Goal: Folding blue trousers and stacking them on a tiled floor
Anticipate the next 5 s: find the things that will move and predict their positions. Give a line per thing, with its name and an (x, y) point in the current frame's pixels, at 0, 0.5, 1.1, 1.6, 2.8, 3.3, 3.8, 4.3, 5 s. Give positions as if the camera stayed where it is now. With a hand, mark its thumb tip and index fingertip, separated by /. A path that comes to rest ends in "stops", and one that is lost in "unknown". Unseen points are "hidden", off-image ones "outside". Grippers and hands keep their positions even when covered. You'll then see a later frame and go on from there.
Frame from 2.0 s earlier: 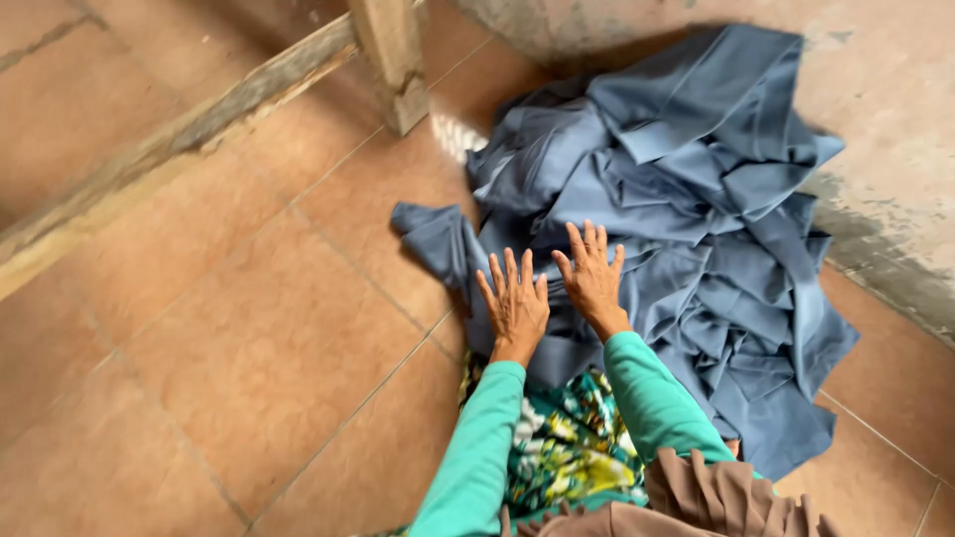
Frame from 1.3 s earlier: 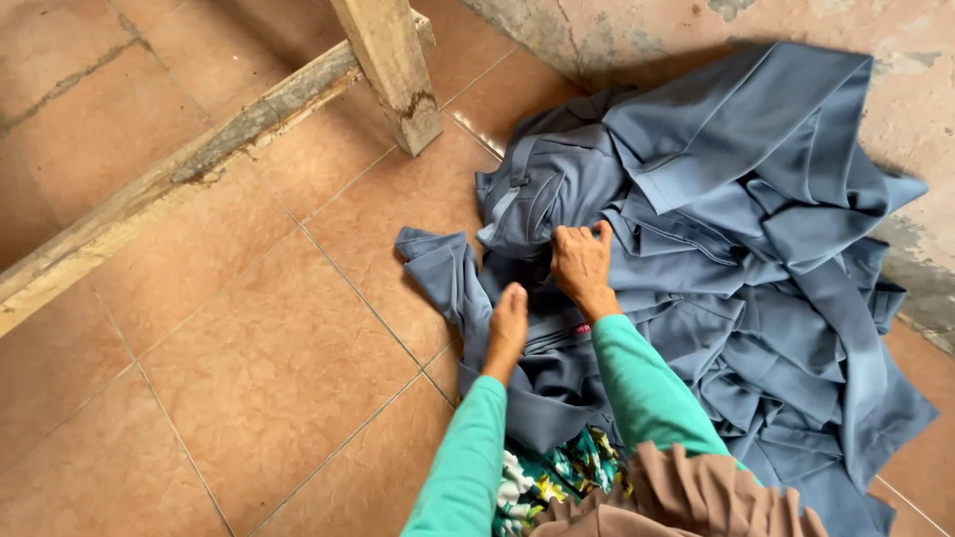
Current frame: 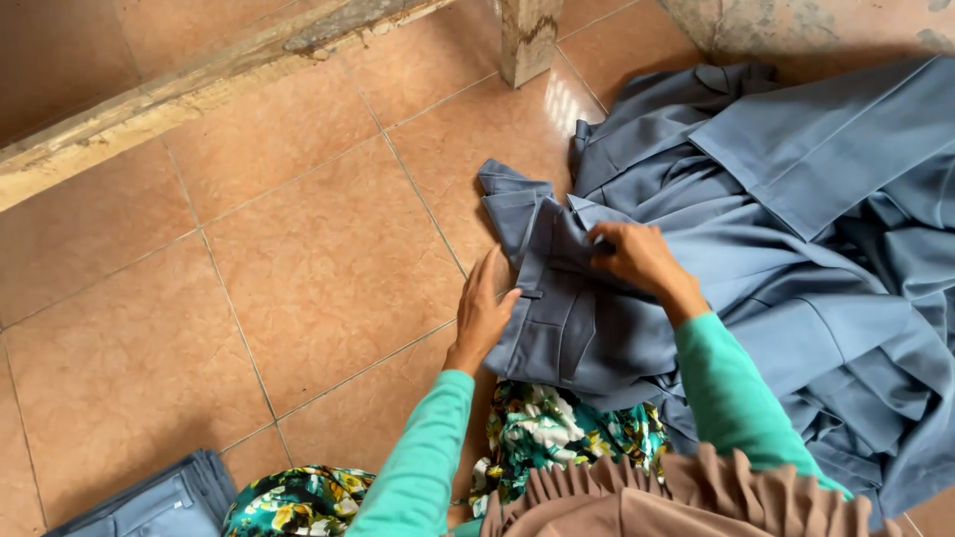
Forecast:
blue trousers: (642, 298) (645, 300) (625, 305) (554, 311) (285, 245) (353, 314) (342, 319) (280, 347) (288, 365)
left hand: (518, 293)/(498, 244) (542, 299)/(558, 272) (508, 291)/(502, 277) (382, 291)/(384, 273) (109, 372)/(109, 364) (226, 435)/(224, 421) (302, 351)/(318, 364) (122, 438)/(154, 422) (297, 381)/(313, 382)
right hand: (591, 261)/(589, 242) (618, 222)/(638, 205) (530, 248)/(512, 240) (563, 294)/(561, 264) (442, 218)/(447, 225) (424, 339)/(429, 338) (392, 358)/(394, 358) (401, 365)/(403, 365) (383, 390)/(388, 387)

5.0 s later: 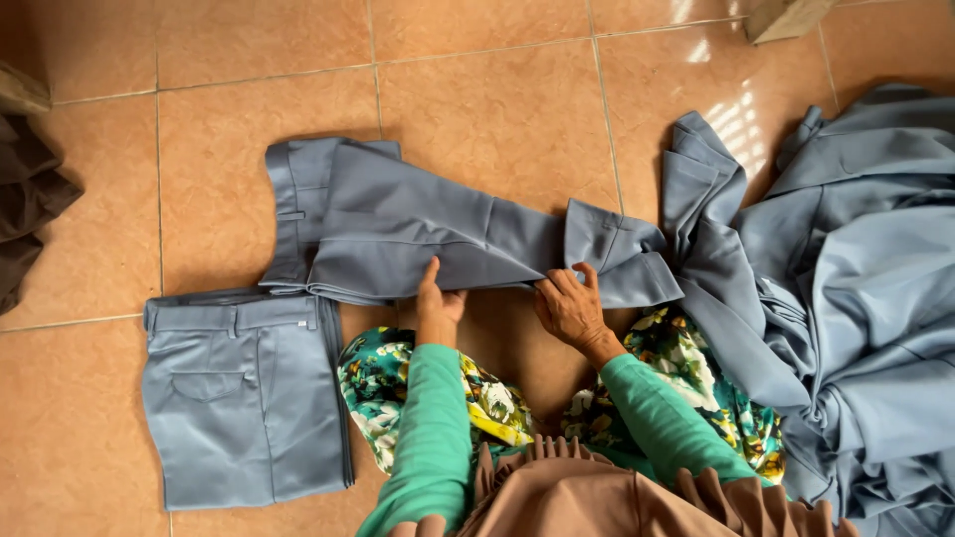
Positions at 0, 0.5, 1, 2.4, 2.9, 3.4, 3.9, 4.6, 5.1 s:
blue trousers: (448, 231) (431, 216) (433, 212) (438, 237) (498, 234) (539, 226) (484, 225) (506, 225) (525, 238)
left hand: (436, 250)/(439, 258) (401, 191)/(386, 199) (325, 238)/(316, 251) (435, 277)/(429, 250) (514, 259)/(510, 240) (653, 283)/(646, 269) (477, 247)/(459, 247) (495, 281)/(492, 258) (601, 340)/(587, 321)
right hand: (536, 291)/(541, 289) (533, 275)/(541, 272) (588, 259)/(565, 250) (565, 264)/(588, 265) (670, 221)/(683, 201) (728, 202)/(738, 180) (573, 240)/(586, 215) (655, 237)/(669, 208) (565, 221)/(594, 173)

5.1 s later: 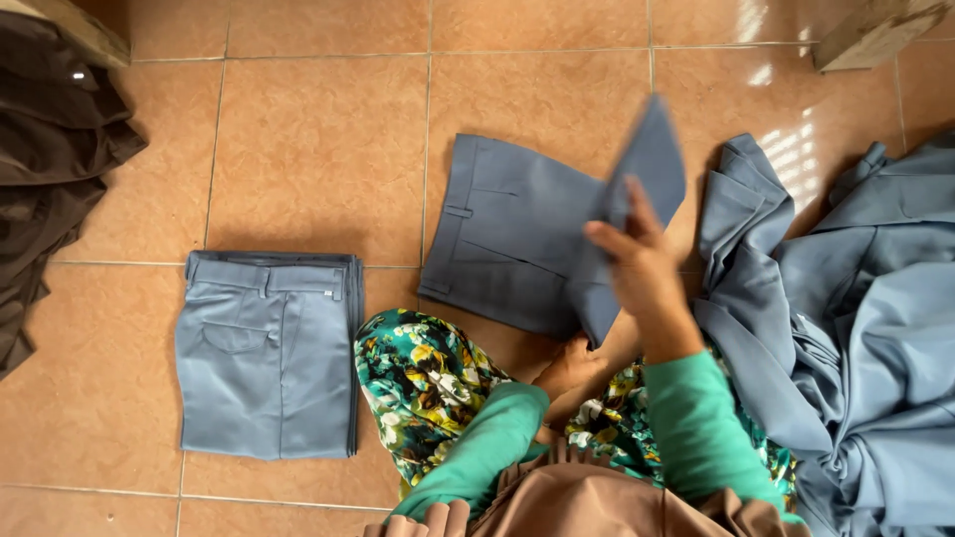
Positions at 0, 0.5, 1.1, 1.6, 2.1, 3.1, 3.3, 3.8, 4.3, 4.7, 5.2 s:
blue trousers: (549, 239) (534, 229) (531, 236) (558, 242) (551, 253) (538, 221) (541, 246) (541, 253) (503, 267) (208, 319) (274, 347)
left hand: (613, 351)/(601, 331) (552, 315)/(550, 328) (434, 275)/(425, 269) (508, 297)/(496, 299) (508, 311)/(485, 296) (590, 248)/(583, 239) (544, 342)/(525, 378) (531, 310)/(504, 301) (441, 292)/(423, 274) (146, 407)/(98, 393) (278, 436)/(258, 448)
right hand: (591, 225)/(628, 182) (556, 313)/(561, 278) (562, 320)/(559, 285) (604, 284)/(619, 255) (586, 264)/(600, 238) (553, 323)/(541, 315) (560, 324)/(549, 320) (583, 311)/(593, 330) (582, 235)/(600, 247) (276, 221)/(299, 188) (335, 295)/(352, 263)

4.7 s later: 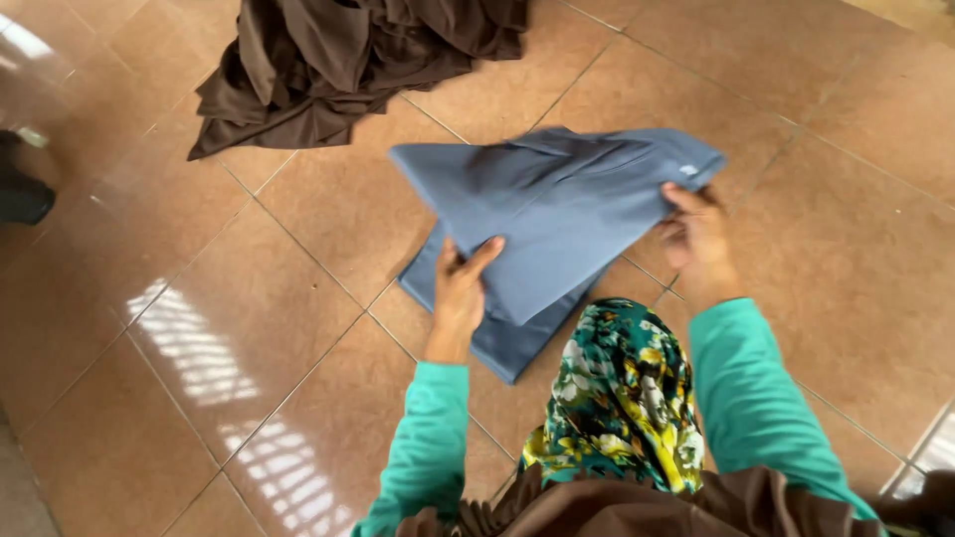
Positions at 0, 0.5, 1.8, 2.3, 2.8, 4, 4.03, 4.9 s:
blue trousers: (549, 209) (509, 260) (502, 256) stops
left hand: (507, 237)/(472, 205) (479, 324)/(448, 321) (552, 274)/(543, 244) (615, 262)/(610, 230) (653, 267)/(649, 235) (817, 362)/(818, 328) (826, 369)/(828, 335) outside
right hand: (659, 176)/(675, 164) (586, 257)/(609, 243) (566, 265)/(575, 229) (624, 265)/(643, 230) (663, 277)/(690, 246) (827, 381)/(873, 367) (837, 386)/(884, 374) outside

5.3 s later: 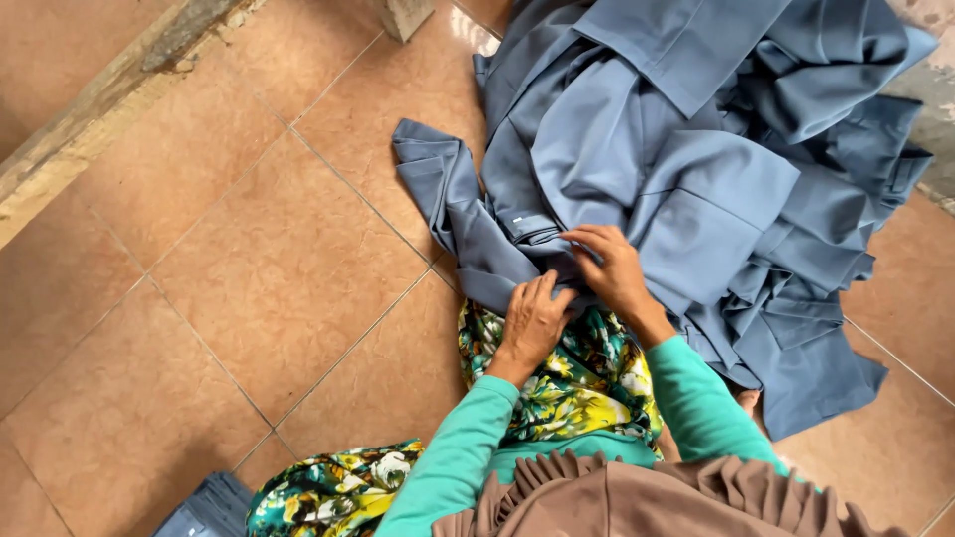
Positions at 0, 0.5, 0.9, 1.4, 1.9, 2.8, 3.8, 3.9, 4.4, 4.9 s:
blue trousers: (480, 246) (481, 252) (468, 232) (473, 146) (398, 196) (341, 258) (319, 279) (319, 284) (322, 296) (299, 360)
left hand: (573, 313)/(573, 294) (532, 307)/(547, 301) (481, 272)/(497, 259) (394, 134)/(394, 103) (375, 308)/(364, 281) (361, 396)/(349, 389) (290, 423)/(293, 427) (245, 447)/(253, 447) (226, 417)/(248, 421) outside/(167, 524)
right hand: (572, 250)/(561, 236) (540, 221)/(541, 203) (497, 267)/(491, 216) (532, 142)/(532, 141) (357, 116)/(357, 115) (385, 346)/(330, 347) (354, 360)/(319, 354) (330, 366)/(318, 357) (305, 387)/(294, 384) (325, 382)/(323, 383)

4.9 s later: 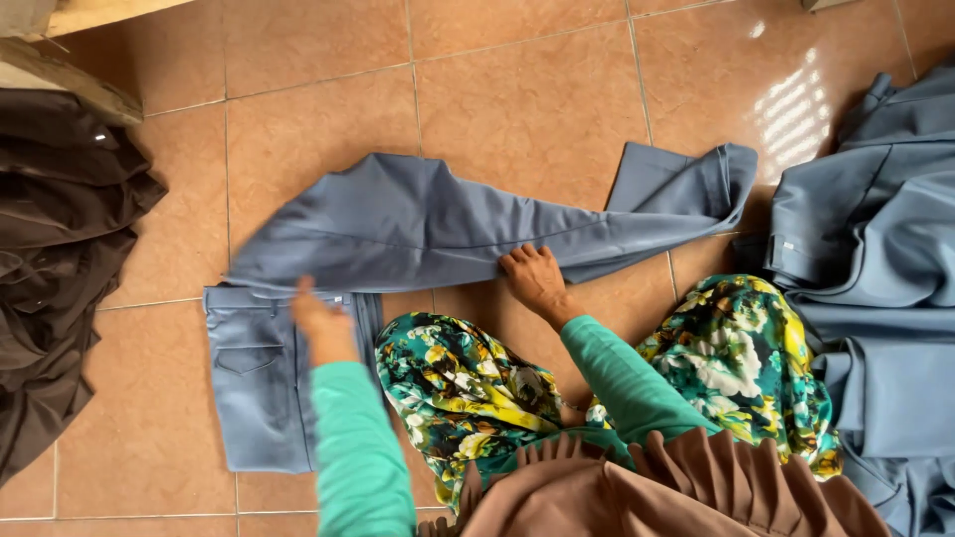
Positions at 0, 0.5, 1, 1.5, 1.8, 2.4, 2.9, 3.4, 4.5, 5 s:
blue trousers: (477, 228) (482, 231) (453, 216) (477, 214) (461, 243) (471, 242) (480, 239) (496, 217) (481, 226) (474, 237)
left hand: (302, 289)/(304, 279) (484, 236)/(493, 254) (341, 194)/(369, 187) (312, 252)/(336, 241) (361, 282)/(373, 292) (494, 285)/(483, 268) (540, 305)/(549, 318) (450, 250)/(454, 245) (444, 275)/(447, 272) (460, 293)/(449, 304)
right hand: (508, 268)/(506, 267) (517, 273)/(511, 266) (651, 227)/(645, 220) (669, 224)/(652, 220) (659, 284)/(642, 268) (659, 259)/(672, 255) (681, 231)/(689, 227) (733, 128)/(734, 99) (680, 218)/(692, 196) (679, 242)/(704, 229)

